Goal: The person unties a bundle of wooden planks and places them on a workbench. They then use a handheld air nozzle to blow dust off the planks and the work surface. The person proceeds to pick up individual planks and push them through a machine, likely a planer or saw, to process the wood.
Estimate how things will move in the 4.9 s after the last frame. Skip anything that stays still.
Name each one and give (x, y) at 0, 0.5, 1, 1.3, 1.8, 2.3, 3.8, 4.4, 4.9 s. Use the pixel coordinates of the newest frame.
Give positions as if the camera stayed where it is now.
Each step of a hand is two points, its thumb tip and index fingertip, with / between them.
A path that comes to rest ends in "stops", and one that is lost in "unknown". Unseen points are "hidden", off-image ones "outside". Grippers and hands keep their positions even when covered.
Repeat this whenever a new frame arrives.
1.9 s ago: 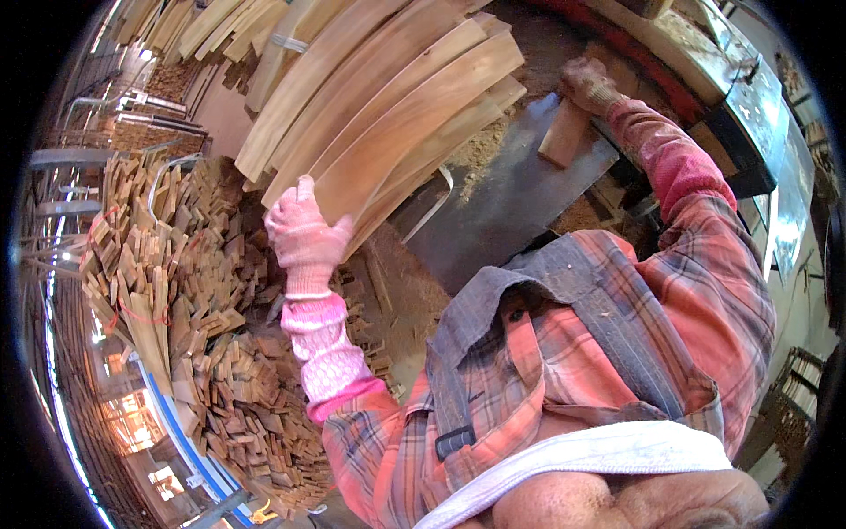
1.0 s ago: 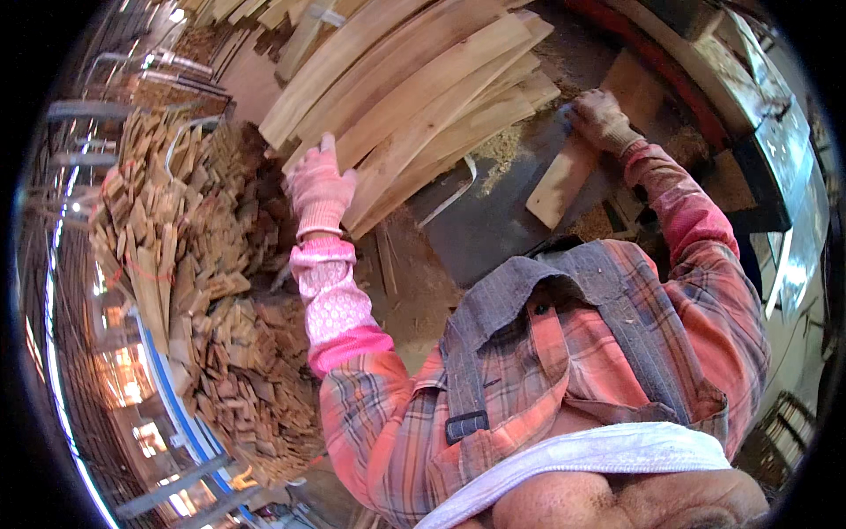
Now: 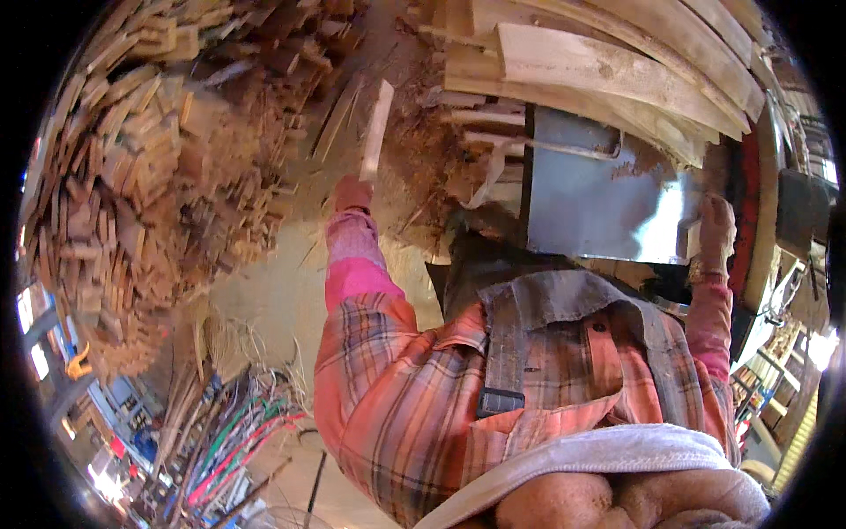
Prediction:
wooden plank: (377, 128) (358, 130) (340, 132) stops
wooden plank: (608, 69) (608, 69) (685, 120) (634, 184) (655, 197) (680, 223) hidden hidden hidden
wooden plank: hidden hidden hidden hidden (681, 79) (662, 164) (717, 221) hidden hidden
wooden plank: hidden hidden hidden hidden hidden hidden (678, 180) (653, 168) (721, 217)
wooden plank: hidden hidden hidden hidden hidden hidden hidden (635, 56) (670, 189)
left hand: (366, 182)/(357, 184) (384, 45)/(370, 32) outside outside (524, 25)/outside (614, 176)/(622, 125) (622, 191)/(633, 136) (503, 42)/outside (553, 107)/(552, 33)
right hand: (710, 203)/(713, 198) (678, 175)/(687, 150) (681, 145)/(681, 128) (635, 198)/(638, 183) (675, 185)/(677, 185) (696, 172)/(700, 163) (657, 164)/(665, 151) (604, 145)/(610, 147) (688, 167)/(690, 165)

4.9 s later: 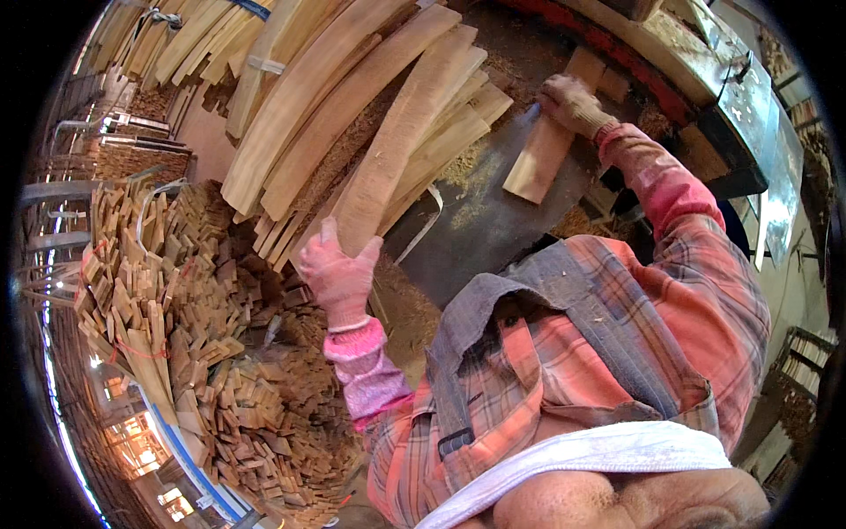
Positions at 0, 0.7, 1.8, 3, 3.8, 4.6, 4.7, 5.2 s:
yellow air blow gun with red hose: outside outside outside outside outside outside outside (317, 435)
wooden plank: (553, 132) (582, 108) hidden hidden hidden hidden hidden hidden
wooden plank: (400, 139) (512, 137) (610, 105) hidden hidden hidden hidden hidden
wooden plank: hidden (383, 163) (501, 122) (552, 73) hidden hidden hidden hidden
wooden plank: hidden hidden hidden (488, 151) (556, 115) hidden hidden hidden
left hand: (377, 245)/(330, 220) (473, 240)/(435, 209) (477, 196)/(436, 165) (480, 235)/(449, 229) (314, 515)/(318, 512) (284, 524)/(284, 518) (279, 518)/(281, 513) (363, 433)/(367, 434)
right hand: (541, 99)/(545, 92) (470, 189)/(459, 171) (522, 138)/(520, 127) (514, 125)/(505, 112) (555, 69)/(559, 59) (374, 397)/(372, 389) (378, 427)/(379, 420) (324, 429)/(324, 386)

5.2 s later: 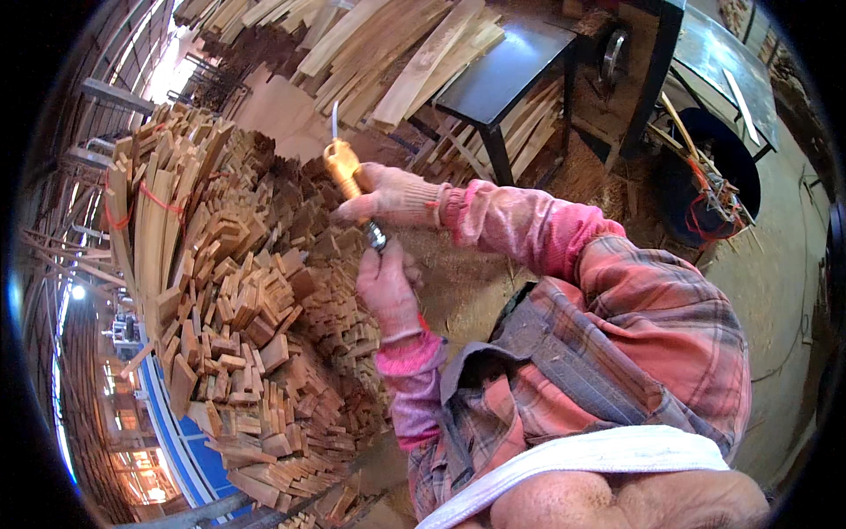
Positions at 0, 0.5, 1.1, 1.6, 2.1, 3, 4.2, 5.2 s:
yellow air blow gun with red hose: (344, 168) (410, 106) (498, 75) (557, 58) (588, 55) (438, 23) (414, 104) hidden
left hand: (394, 244)/(397, 251) (467, 180)/(468, 183) (569, 258)/(568, 246) (623, 234)/(618, 229) (609, 233)/(607, 226) (589, 238)/(584, 213) (540, 282)/(541, 272) (228, 470)/(230, 479)
right hand: (348, 212)/(357, 186) (407, 129)/(416, 138) (490, 91)/(498, 97) (546, 79)/(546, 85) (568, 69)/(575, 75) (438, 39)/(449, 44) (423, 112)/(439, 112) (363, 346)/(360, 335)

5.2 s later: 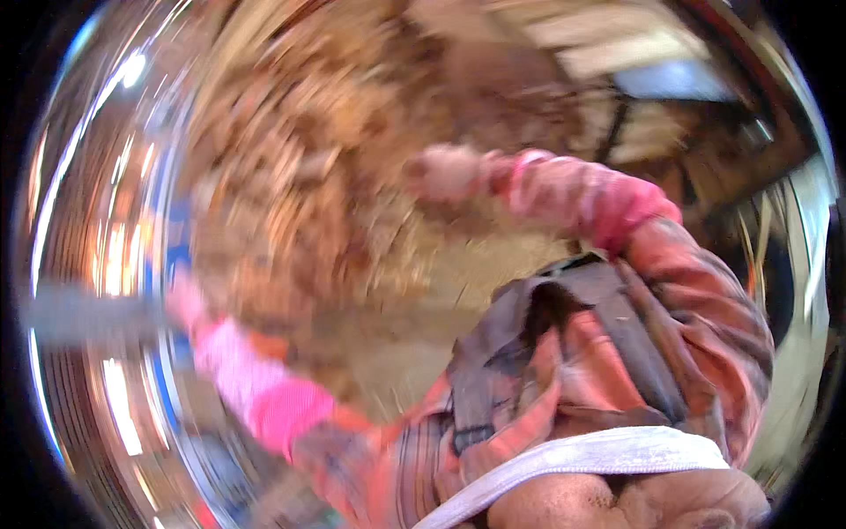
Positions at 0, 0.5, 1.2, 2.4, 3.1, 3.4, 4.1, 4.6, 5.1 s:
wooden plank: (643, 47) (643, 47) (664, 65) (714, 74) (738, 62) (738, 62) (738, 62) hidden hidden
wooden plank: hidden (613, 33) (613, 33) (613, 33) (625, 35) (659, 44) (697, 97) (714, 88) (714, 88)
wooden plank: hidden hidden hidden (658, 27) (658, 27) (655, 32) (647, 43) (684, 65) (681, 81)
left hand: (195, 249)/(191, 259) (217, 179)/(204, 176) (596, 96)/(581, 65) (696, 106)/(690, 86) (572, 63)/(558, 29) (615, 74)/(603, 41) (591, 71)/(575, 45) (652, 78)/(646, 73) (623, 76)/(615, 81)
right hand: (413, 194)/(414, 186) (629, 199)/(629, 198) (707, 238)/(705, 234) (717, 78)/(718, 78) (661, 53)/(654, 46) (668, 52)/(658, 37) (700, 81)/(698, 78) (706, 57)/(704, 50) (675, 87)/(672, 80)

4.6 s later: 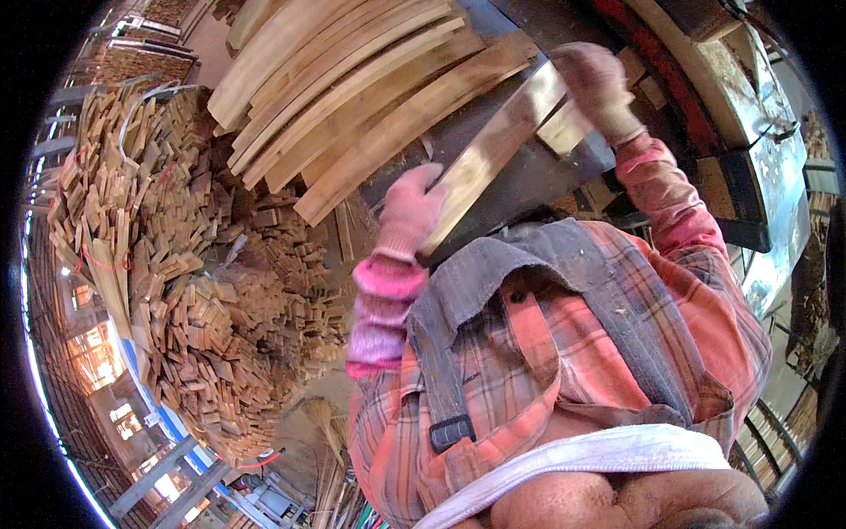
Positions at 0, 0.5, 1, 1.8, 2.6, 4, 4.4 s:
wooden plank: (493, 149) (521, 112) (622, 76) (622, 76) hidden hidden hidden
wooden plank: (407, 123) (407, 123) (400, 127) (473, 138) (583, 99) hidden hidden
wooden plank: hidden hidden hidden (403, 112) (396, 118) (591, 121) (620, 99)
wooden plank: hidden hidden hidden hidden hidden (381, 109) (417, 115)
left hand: (445, 188)/(440, 173) (415, 181)/(408, 187) (416, 177)/(410, 171) (347, 202)/(347, 198) (302, 191)/(304, 183) (281, 200)/(284, 202) (344, 229)/(355, 234)
right hand: (557, 73)/(554, 58) (516, 116)/(511, 105) (507, 98)/(489, 78) (507, 120)/(491, 113) (509, 92)/(488, 73) (571, 59)/(578, 56) (413, 137)/(401, 115)

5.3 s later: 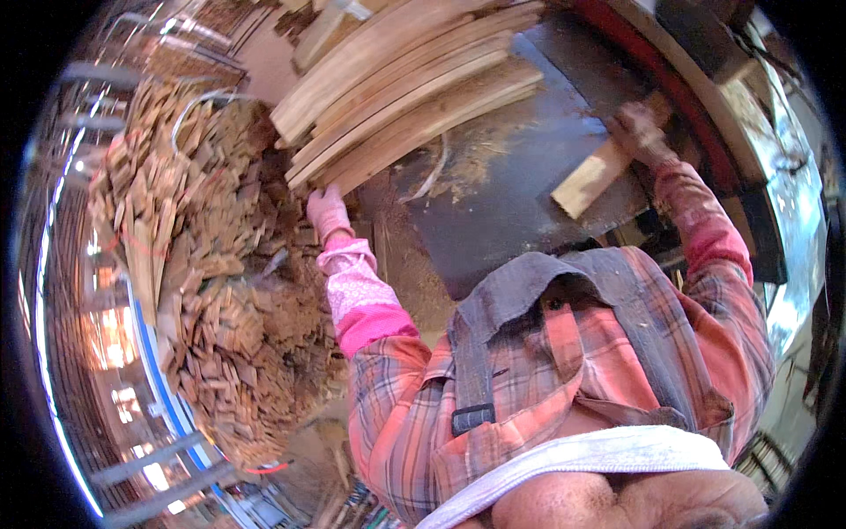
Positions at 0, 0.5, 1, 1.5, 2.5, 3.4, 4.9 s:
wooden plank: (605, 164) (652, 128) (652, 128) hidden hidden hidden hidden
wooden plank: (436, 128) (463, 130) (520, 161) (597, 159) (665, 119) hidden hidden
wooden plank: hidden (403, 149) (434, 128) (456, 142) (594, 141) (635, 120) hidden
wooden plank: hidden hidden hidden hidden (427, 125) (426, 138) (615, 145)
left hand: (339, 180)/(332, 187) (411, 201)/(409, 200) (334, 208)/(332, 210) (371, 226)/(365, 209) (331, 189)/(313, 185) (326, 198)/(328, 201) (437, 193)/(410, 149)
right hand: (617, 120)/(623, 118) (513, 126)/(488, 102) (546, 152)/(530, 142) (622, 127)/(609, 115) (599, 113)/(604, 111) (509, 124)/(504, 111) (630, 96)/(637, 92)

